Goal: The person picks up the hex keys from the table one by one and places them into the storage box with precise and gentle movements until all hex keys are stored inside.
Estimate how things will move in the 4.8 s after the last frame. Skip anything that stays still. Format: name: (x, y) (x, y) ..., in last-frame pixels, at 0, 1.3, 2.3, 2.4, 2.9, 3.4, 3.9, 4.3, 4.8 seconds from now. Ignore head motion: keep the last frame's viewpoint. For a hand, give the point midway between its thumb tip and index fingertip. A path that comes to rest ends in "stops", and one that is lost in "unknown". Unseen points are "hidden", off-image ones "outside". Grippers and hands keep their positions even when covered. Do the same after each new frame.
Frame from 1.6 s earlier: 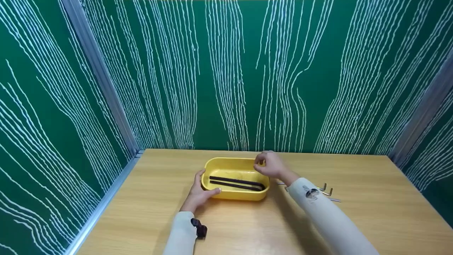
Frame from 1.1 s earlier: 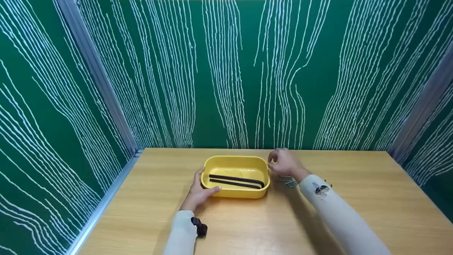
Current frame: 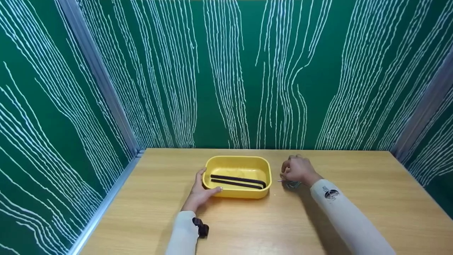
small silver-blue hex key: (282, 176) (282, 176) (281, 173) (280, 172) (279, 166) (273, 162) (263, 161) (252, 164) (249, 168)
right hand: (291, 174) (293, 176) (290, 173) (290, 172) (289, 167) (282, 162) (272, 161) (262, 164) (258, 168)

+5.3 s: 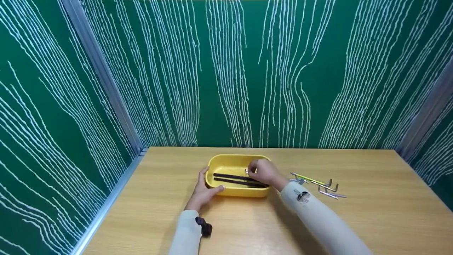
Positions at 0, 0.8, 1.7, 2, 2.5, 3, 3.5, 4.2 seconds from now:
small silver-blue hex key: (248, 171) (249, 179) (249, 180) (250, 180) (250, 181) (250, 183) (254, 183) (254, 183)
right hand: (258, 171) (260, 177) (261, 179) (261, 179) (260, 178) (257, 177) (259, 172) (270, 168)

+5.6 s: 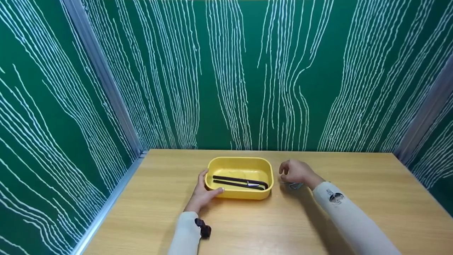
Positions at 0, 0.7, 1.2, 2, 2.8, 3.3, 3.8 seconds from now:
small pink hex key: (285, 183) (283, 183) (284, 182) (283, 183) (284, 174) (284, 169) (282, 167)
right hand: (289, 174) (293, 182) (293, 182) (291, 181) (292, 176) (293, 170) (292, 168)

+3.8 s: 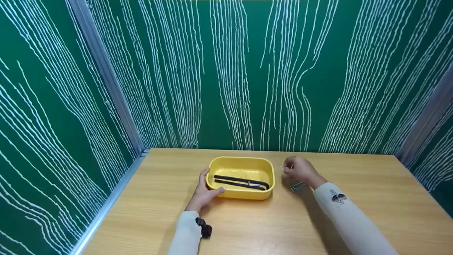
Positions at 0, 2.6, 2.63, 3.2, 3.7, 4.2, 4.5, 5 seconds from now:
small pink hex key: (284, 167) (254, 171) (254, 172) (252, 175) (252, 178) (251, 181) stops
right hand: (294, 168) (264, 171) (264, 171) (260, 174) (261, 177) (261, 180) stops

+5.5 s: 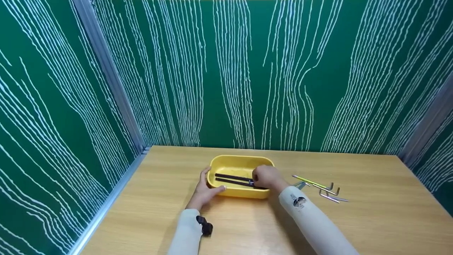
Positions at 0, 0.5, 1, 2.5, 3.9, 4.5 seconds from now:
right hand: (265, 180) (265, 181) (265, 181) (271, 169) (314, 175) (318, 179)

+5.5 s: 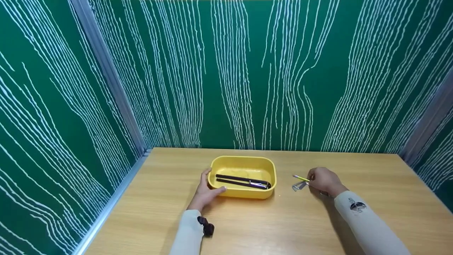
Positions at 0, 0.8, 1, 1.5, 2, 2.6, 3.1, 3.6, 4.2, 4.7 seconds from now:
long yellow hex key: (312, 182) (312, 180) (310, 178) (306, 174) (298, 167) (292, 164) (283, 163) (275, 163) (265, 165) (258, 168)
right hand: (318, 180) (317, 180) (315, 178) (310, 174) (305, 166) (297, 163) (289, 162) (282, 162) (271, 164) (265, 167)

